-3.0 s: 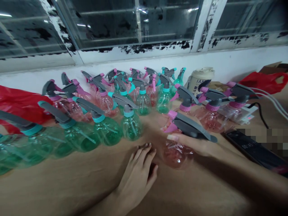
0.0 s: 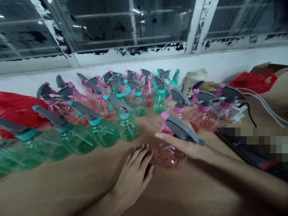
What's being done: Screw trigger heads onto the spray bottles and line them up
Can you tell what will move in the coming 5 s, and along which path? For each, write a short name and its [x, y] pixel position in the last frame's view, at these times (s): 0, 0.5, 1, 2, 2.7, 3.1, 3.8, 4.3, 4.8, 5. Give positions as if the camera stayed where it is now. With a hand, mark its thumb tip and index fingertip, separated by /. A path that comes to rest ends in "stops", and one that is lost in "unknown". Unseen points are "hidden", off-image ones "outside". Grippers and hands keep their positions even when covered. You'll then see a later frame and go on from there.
pink spray bottle with grey trigger head: [172, 143] [171, 142] [170, 142] [171, 142] [171, 142] [172, 144] [161, 133] [156, 128] [152, 119] [150, 117]
right hand: [158, 136]/[162, 134] [159, 135]/[157, 117] [159, 132]/[159, 130] [161, 133]/[163, 131] [160, 134]/[157, 126] [160, 139]/[165, 134] unknown

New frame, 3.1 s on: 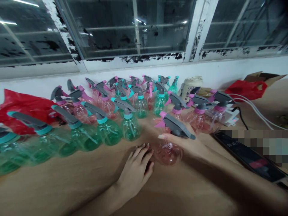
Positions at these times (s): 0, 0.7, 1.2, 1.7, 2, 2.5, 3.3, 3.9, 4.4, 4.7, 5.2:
pink spray bottle with grey trigger head: [170, 140] [161, 131] [156, 127] [153, 120] [152, 118] stops

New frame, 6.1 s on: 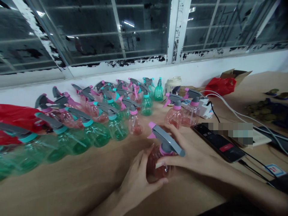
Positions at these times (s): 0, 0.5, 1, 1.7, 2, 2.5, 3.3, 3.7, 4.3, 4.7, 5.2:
pink spray bottle with grey trigger head: [162, 155] [162, 154] [162, 145] stops
left hand: [162, 177]/[154, 146] [165, 182]/[155, 147] [148, 165]/[146, 146] [143, 161]/[144, 147] stops
right hand: [158, 163]/[157, 129] [151, 143]/[152, 136] [156, 137]/[155, 137] [153, 138]/[155, 137] [154, 138]/[152, 135] [154, 139]/[151, 136] [154, 138]/[151, 135] [156, 138]/[156, 136] [155, 134]/[161, 141] [154, 137]/[156, 136] [154, 137]/[158, 138]

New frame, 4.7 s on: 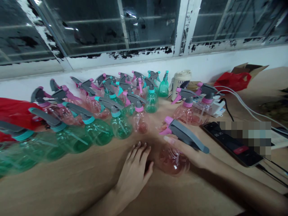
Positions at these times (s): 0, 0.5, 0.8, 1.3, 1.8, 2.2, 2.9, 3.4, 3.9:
pink spray bottle with grey trigger head: [176, 148] [176, 148] [176, 149] [178, 150] [178, 149] [179, 149] [179, 150] [180, 151] [181, 153]
right hand: [166, 138]/[168, 137] [166, 139]/[170, 139] [166, 139]/[170, 141] [166, 137]/[176, 144] [167, 140]/[168, 137] [171, 143]/[173, 142] [177, 145]/[175, 144] [168, 143]/[166, 137] [181, 163]/[179, 134]

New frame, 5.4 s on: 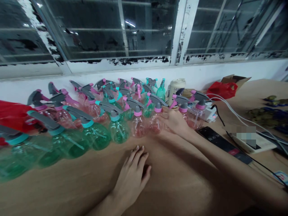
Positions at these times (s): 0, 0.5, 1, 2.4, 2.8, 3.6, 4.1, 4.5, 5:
pink spray bottle with grey trigger head: [183, 110] [183, 110] [189, 114] [182, 180] [162, 182] [146, 147] [143, 138] [141, 136] [138, 136]
left hand: [147, 166]/[148, 156] [148, 166]/[149, 155] [152, 162]/[153, 149] [170, 189]/[161, 156] [161, 198]/[149, 159] [151, 185]/[149, 161] [146, 183]/[148, 162] stops
right hand: [157, 115]/[158, 113] [163, 120]/[161, 113] [190, 115]/[191, 112] [166, 180]/[162, 151] [150, 164]/[148, 160] [150, 144]/[153, 141] [145, 139]/[144, 137] [144, 136]/[150, 137] [145, 137]/[141, 134]

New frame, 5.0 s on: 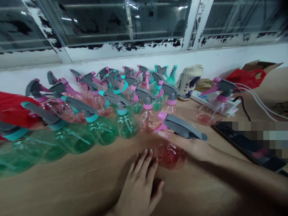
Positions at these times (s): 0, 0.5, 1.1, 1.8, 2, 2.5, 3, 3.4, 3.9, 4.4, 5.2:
right hand: [161, 134]/[156, 130] [161, 137]/[154, 131] [166, 130]/[166, 134] [165, 135]/[158, 125] [164, 135]/[160, 129] [165, 132]/[173, 136] [165, 132]/[166, 132] [166, 133]/[165, 131] [165, 133]/[170, 135] [164, 130]/[164, 129] [164, 130]/[165, 129]

